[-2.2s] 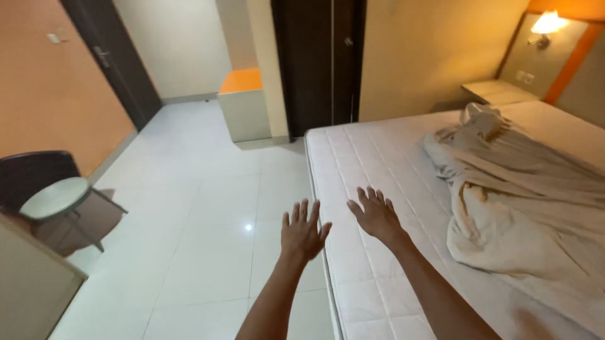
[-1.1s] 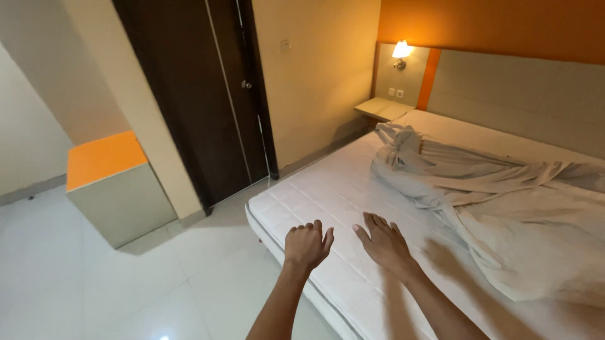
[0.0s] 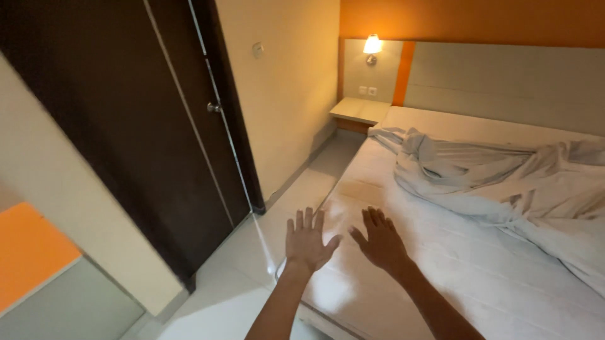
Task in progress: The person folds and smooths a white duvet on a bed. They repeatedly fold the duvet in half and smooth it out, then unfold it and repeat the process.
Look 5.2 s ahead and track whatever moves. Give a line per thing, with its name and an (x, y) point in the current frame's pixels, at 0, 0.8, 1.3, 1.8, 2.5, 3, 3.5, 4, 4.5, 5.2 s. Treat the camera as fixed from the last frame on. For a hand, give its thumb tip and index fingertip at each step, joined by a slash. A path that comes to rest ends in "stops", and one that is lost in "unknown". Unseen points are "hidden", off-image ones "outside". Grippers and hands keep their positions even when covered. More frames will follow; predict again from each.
crumpled white duvet bedding: (515, 184) (515, 184) (515, 184) (515, 184) (515, 184) (515, 184) (515, 184) (494, 198) (486, 178) (476, 161)
left hand: (339, 237)/(319, 210) (306, 181)/(302, 161) (323, 168)/(327, 151) (334, 152)/(343, 139) (370, 137)/(381, 127) (383, 142)/(398, 135) (403, 156)/(416, 154) (420, 160)/(430, 157) (420, 136)/(421, 136) (417, 115)/(423, 112)
right hand: (352, 231)/(367, 210) (317, 180)/(336, 172) (330, 172)/(349, 169) (338, 156)/(357, 157) (378, 142)/(395, 143) (390, 145)/(406, 147) (402, 154)/(418, 155) (403, 167)/(423, 163) (414, 144)/(430, 137) (420, 123)/(431, 118)

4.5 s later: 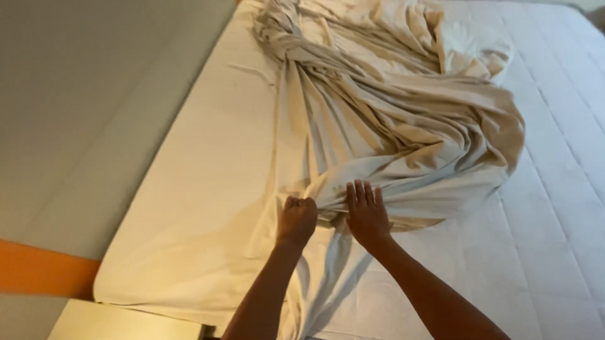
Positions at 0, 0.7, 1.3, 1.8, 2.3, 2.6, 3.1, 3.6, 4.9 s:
crumpled white duvet bedding: (378, 123) (353, 129) (359, 135) (364, 122) (363, 108) (360, 109) (365, 109) (360, 112) (350, 101)
left hand: (308, 209)/(306, 208) (224, 220)/(217, 205) (366, 219)/(367, 203) (363, 194)/(358, 188) (337, 163)/(334, 156) (335, 147)/(327, 146) (387, 157)/(381, 138) (377, 168)/(378, 157) (195, 111)/(185, 92)
right hand: (347, 218)/(351, 183) (282, 207)/(280, 180) (403, 207)/(397, 185) (397, 177)/(398, 166) (355, 148)/(351, 132) (381, 155)/(386, 133) (390, 152)/(400, 127) (403, 172)/(406, 146) (229, 87)/(227, 58)

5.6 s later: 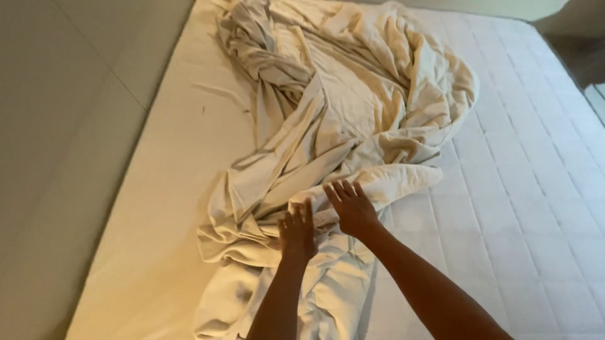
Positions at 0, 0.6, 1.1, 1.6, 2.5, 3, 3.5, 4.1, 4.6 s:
crumpled white duvet bedding: (340, 151) (343, 156) (333, 175) (320, 197) (302, 222) (308, 211) (314, 209) (356, 229) (355, 235)
left hand: (311, 240)/(305, 199) (266, 224)/(267, 199) (145, 272)/(134, 246) (270, 279)/(259, 252) outside/(116, 331) (252, 303)/(235, 275) (186, 312)/(176, 295) outside/(264, 310) (331, 339)/(321, 306)
right hand: (344, 214)/(328, 185) (320, 215)/(303, 186) (267, 241)/(242, 218) (272, 252)/(255, 235) (252, 297)/(242, 259) (281, 275)/(262, 251) (313, 271)/(309, 256) (475, 321)/(461, 303) outside/(421, 315)

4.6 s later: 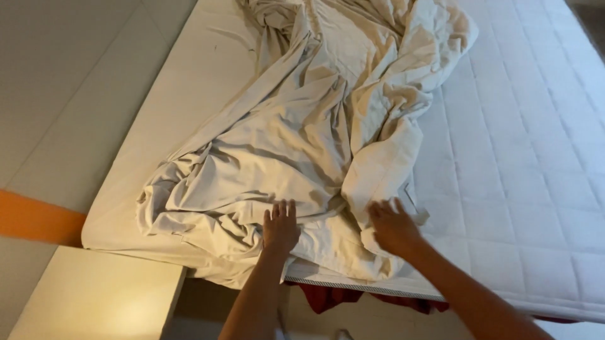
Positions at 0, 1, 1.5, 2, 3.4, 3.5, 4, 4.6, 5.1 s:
crumpled white duvet bedding: (321, 137) (303, 141) (286, 145) (305, 155) (290, 133) (302, 134) (304, 135) (261, 103) (307, 93)
left hand: (296, 228)/(290, 199) (188, 215)/(182, 198) (191, 245)/(178, 221) (276, 259)/(272, 243) (220, 223)/(207, 194) (246, 232)/(232, 200) (242, 217)/(238, 202) (136, 211)/(122, 194) (212, 203)/(199, 184)
right hand: (380, 233)/(373, 207) (227, 191)/(223, 172) (220, 226)/(211, 197) (297, 236)/(291, 228) (252, 216)/(246, 178) (268, 209)/(263, 186) (258, 200)/(258, 196) (139, 186)/(136, 175) (246, 189)/(243, 168)

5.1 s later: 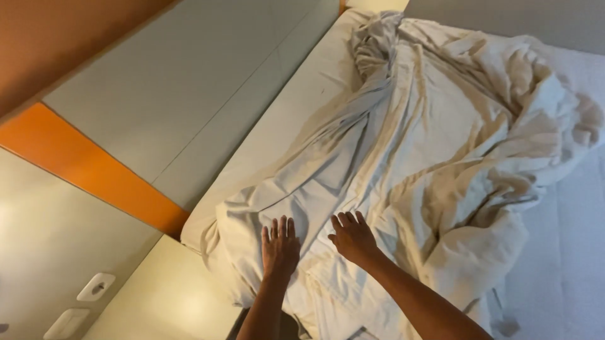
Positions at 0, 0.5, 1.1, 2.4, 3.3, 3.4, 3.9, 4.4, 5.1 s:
crumpled white duvet bedding: (416, 165) (437, 157) (431, 139) (419, 135) (405, 153) (405, 156) (391, 185) (384, 214) (391, 229)
left hand: (296, 239)/(289, 218) (357, 206)/(352, 186) (365, 179)/(366, 168) (367, 163)/(364, 155) (335, 197)/(328, 186) (328, 197)/(320, 190) (340, 235)/(335, 215) (345, 281)/(329, 265) (342, 292)/(328, 279)
right hand: (331, 237)/(333, 216) (391, 205)/(394, 186) (388, 176)/(390, 165) (365, 155)/(365, 153) (355, 198)/(350, 185) (351, 199)/(347, 189) (346, 231)/(344, 216) (352, 276)/(357, 261) (362, 286)/(360, 264)

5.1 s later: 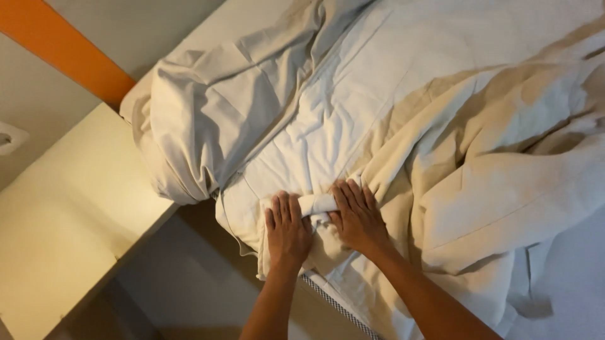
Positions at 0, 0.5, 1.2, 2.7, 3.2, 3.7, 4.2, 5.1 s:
crumpled white duvet bedding: (388, 137) (383, 133) (389, 167) (433, 184) (433, 188) (437, 207) (445, 228) (455, 246)
left hand: (307, 217)/(292, 197) (313, 205)/(302, 180) (310, 205)/(298, 188) (339, 236)/(329, 208) (345, 245)/(336, 217) (366, 266)/(355, 241) (377, 294)/(370, 261) (326, 234)/(318, 218)
right hand: (332, 214)/(336, 185) (337, 204)/(342, 176) (337, 195)/(344, 180) (375, 227)/(363, 204) (381, 241)/(370, 214) (402, 254)/(388, 227) (412, 266)/(413, 236) (402, 307)/(409, 279)

